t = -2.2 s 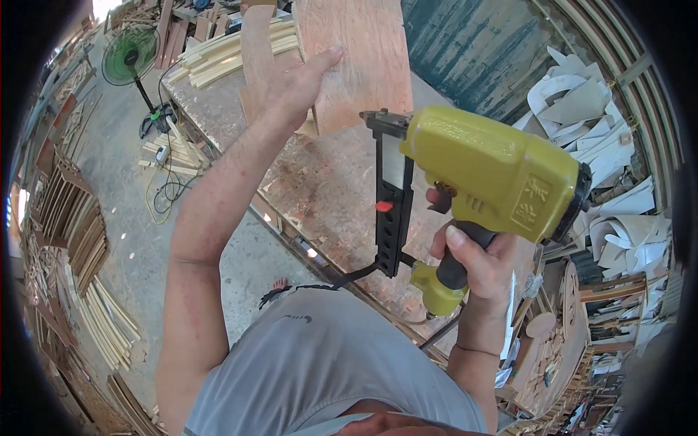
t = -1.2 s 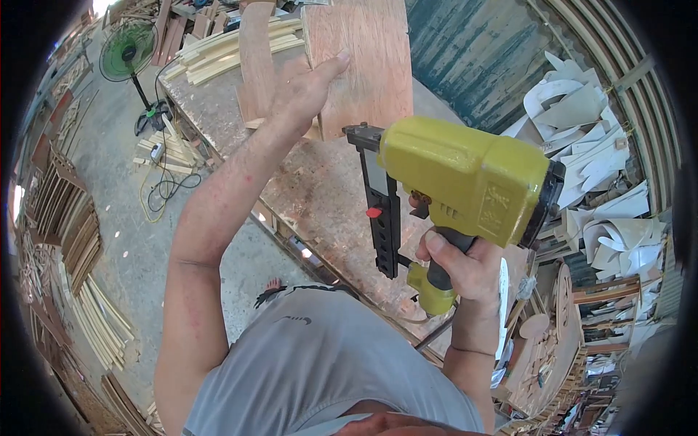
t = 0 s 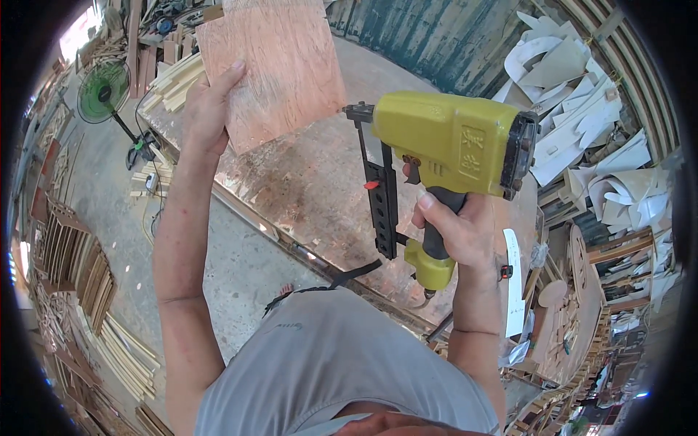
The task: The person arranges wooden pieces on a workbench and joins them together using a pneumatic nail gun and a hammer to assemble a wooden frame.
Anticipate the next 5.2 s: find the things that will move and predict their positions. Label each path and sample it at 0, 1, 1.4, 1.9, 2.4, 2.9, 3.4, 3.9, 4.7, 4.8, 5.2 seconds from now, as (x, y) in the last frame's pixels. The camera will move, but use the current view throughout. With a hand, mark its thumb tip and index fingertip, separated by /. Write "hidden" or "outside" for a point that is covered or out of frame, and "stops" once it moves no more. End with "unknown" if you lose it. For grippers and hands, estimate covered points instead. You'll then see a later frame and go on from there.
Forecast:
yellow pneumatic nail gun: (431, 163) (447, 161) (445, 217) (425, 257) (425, 247) stops
claw hammer: (441, 325) (441, 325) (441, 325) (441, 325) (506, 272) (510, 243) (397, 150) (449, 155) (442, 250) (448, 278) (454, 294)
wooden frame with curved plywood sides: (273, 76) (266, 74) (232, 60) (236, 53) (205, 62) (261, 58) (288, 55) (300, 81) (315, 156) (313, 157) (312, 170)
left hand: (240, 63)/(246, 59) (233, 59)/(240, 54) (204, 34)/(216, 33) (219, 30)/(224, 28) (196, 20)/(200, 27) (287, 40)/(287, 27) (320, 56)/(313, 42) (330, 82)/(330, 72) (382, 183)/(381, 170) (382, 199)/(380, 186) (378, 226)/(379, 210)
right hand: (425, 199)/(427, 160) (433, 197)/(442, 159) (434, 226)/(437, 219) (423, 256)/(421, 258) (444, 283)/(453, 288) (447, 252)/(439, 256) (385, 140)/(361, 139) (401, 160)/(376, 164) (441, 243)/(436, 251) (444, 271)/(445, 280) (443, 295)/(463, 293)

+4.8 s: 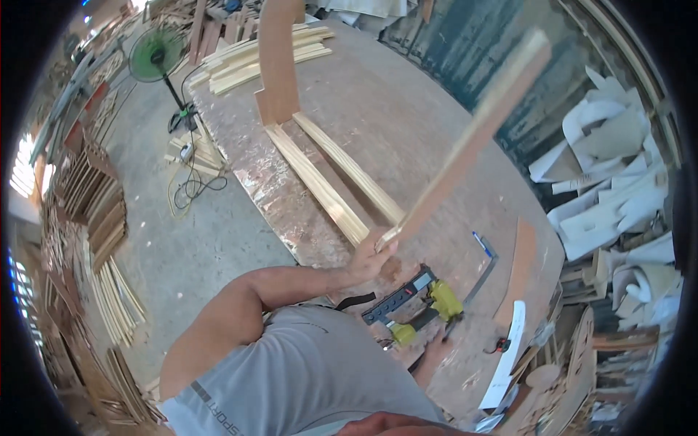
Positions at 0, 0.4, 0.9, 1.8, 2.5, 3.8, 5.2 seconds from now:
wooden frame with curved plywood sides: (336, 180) (336, 190) (328, 193) (322, 194) (280, 181) stops
left hand: (392, 244)/(394, 229) (386, 266)/(391, 249) (301, 270)/(302, 265) (299, 209)/(307, 185) (264, 227)/(261, 222) (163, 323)/(167, 322) (126, 271)/(128, 278)
right hand: (440, 326)/(439, 334) (434, 347)/(455, 350) (400, 298)/(414, 290) (399, 274)/(400, 291) (422, 172)/(427, 168) (179, 221)/(183, 220) (139, 240)/(142, 235)

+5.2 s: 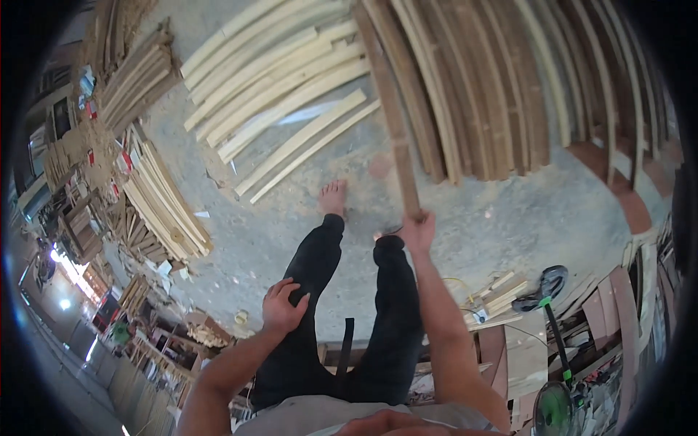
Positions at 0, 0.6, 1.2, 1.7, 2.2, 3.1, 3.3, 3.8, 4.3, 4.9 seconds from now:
brown wooden slat: (390, 114) (435, 424) outside (311, 434) outside outside outside outside outside outside
left hand: (306, 297)/(297, 286) (407, 333)/(461, 322) (304, 395)/(315, 399) (310, 432)/(313, 426) outside (289, 421)/(298, 424) (295, 421)/(303, 424) (298, 422)/(308, 422) outside outside
right hand: (405, 216)/(417, 213) outside/(448, 425) outside (256, 400)/(255, 393) (247, 413)/(248, 409) (267, 418)/(270, 414) (274, 419)/(277, 416) (282, 418)/(284, 415) (265, 411)/(266, 408) (263, 406)/(263, 403)

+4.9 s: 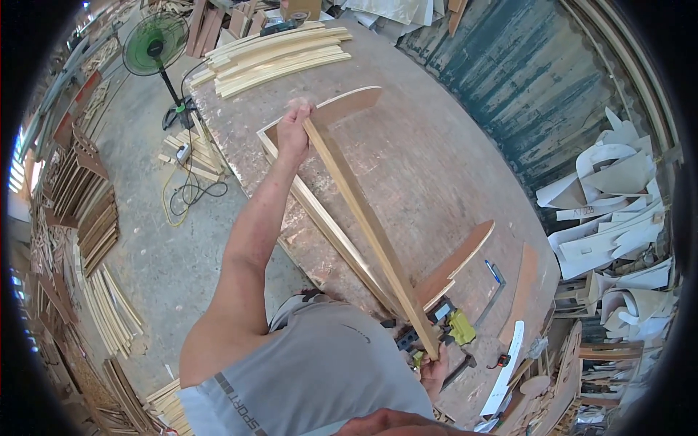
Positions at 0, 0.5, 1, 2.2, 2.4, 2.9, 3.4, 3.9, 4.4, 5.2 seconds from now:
brown wooden slat: (371, 229) (356, 227) (356, 225) (339, 232) (345, 235) (345, 236) (334, 226) (338, 223) (340, 229) (343, 229)
left hand: (307, 107)/(316, 106) (285, 121)/(289, 119) (312, 169)/(302, 166) (324, 223)/(325, 200) (326, 221)/(329, 198) (345, 252)/(347, 229) (345, 255)/(348, 229) (351, 282)/(378, 258) (358, 284)/(374, 258) (373, 285)/(369, 261)
right hand: (445, 343)/(438, 344) (442, 337)/(435, 338) (434, 327)/(426, 326) (416, 307)/(419, 306) (408, 308)/(408, 307) (407, 310)/(410, 299) (407, 310)/(411, 300) (394, 298)/(399, 291) (391, 306)/(393, 307) (386, 302)/(385, 308)

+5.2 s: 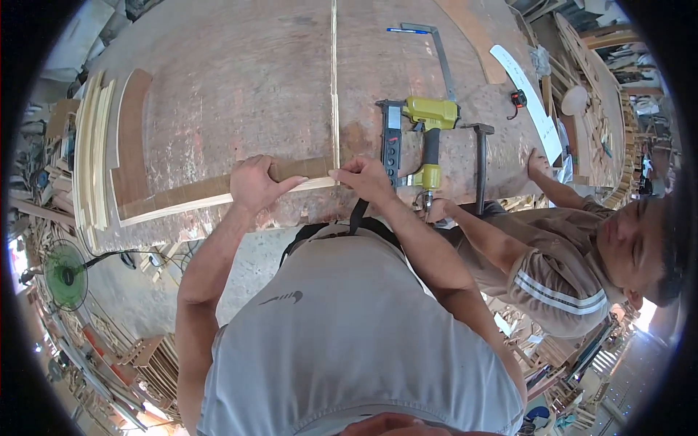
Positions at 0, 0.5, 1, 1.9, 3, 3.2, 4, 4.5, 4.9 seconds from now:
yellow pneumatic nail gun: (420, 129) (420, 129) (420, 129) (405, 187) (401, 191) (399, 190) (395, 193) (407, 177) (405, 168)
wooden frame with curved plywood sides: (227, 198) (228, 196) (226, 198) (228, 199) (230, 197) (232, 196) (231, 195) (223, 191) (209, 193)
brown wooden slat: (224, 185) (224, 183) (220, 186) (223, 186) (226, 183) (228, 182) (227, 181) (210, 179) (199, 185)
left hand: (300, 181)/(275, 167) (302, 178)/(281, 165) (296, 191)/(273, 163) (287, 193)/(269, 164) (281, 190)/(263, 162) (281, 190)/(264, 161) (280, 189)/(263, 160) (297, 184)/(276, 160) (261, 201)/(251, 174)
right hand: (333, 174)/(343, 175) (336, 172)/(347, 174) (400, 139)/(408, 141) (409, 202)/(396, 182) (405, 204)/(391, 185) (404, 203)/(390, 186) (402, 206)/(387, 191) (418, 168)/(405, 168) (360, 187)/(352, 182)

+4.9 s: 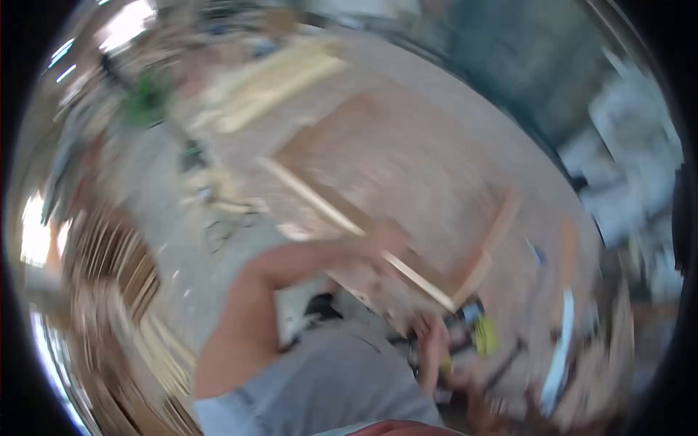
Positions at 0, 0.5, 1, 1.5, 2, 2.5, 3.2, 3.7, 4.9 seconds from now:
yellow pneumatic nail gun: (471, 332) (471, 332) (471, 332) (471, 332) (471, 332) (471, 332) (471, 332) (471, 332) (432, 329)
wooden frame with curved plywood sides: (360, 231) (399, 228) (460, 211) (483, 214) stops
brown wooden slat: (360, 218) (385, 215) (460, 204) (477, 207) (479, 206) (478, 203) (478, 203) (476, 202) (479, 207)
left hand: (388, 275)/(401, 254) (326, 230)/(324, 204) (434, 227)/(427, 232) (458, 273)/(451, 271) (450, 268)/(441, 265) (451, 259)/(438, 262) (453, 259)/(441, 263) (453, 261)/(442, 260) (443, 300)/(450, 288)
right hand: (438, 322)/(432, 314) (447, 237)/(447, 231) (422, 293)/(423, 290) (422, 331)/(420, 328) (435, 328)/(428, 325) (454, 269)/(455, 272) (453, 267)/(456, 272) (456, 268)/(459, 270) (415, 330)/(416, 324)

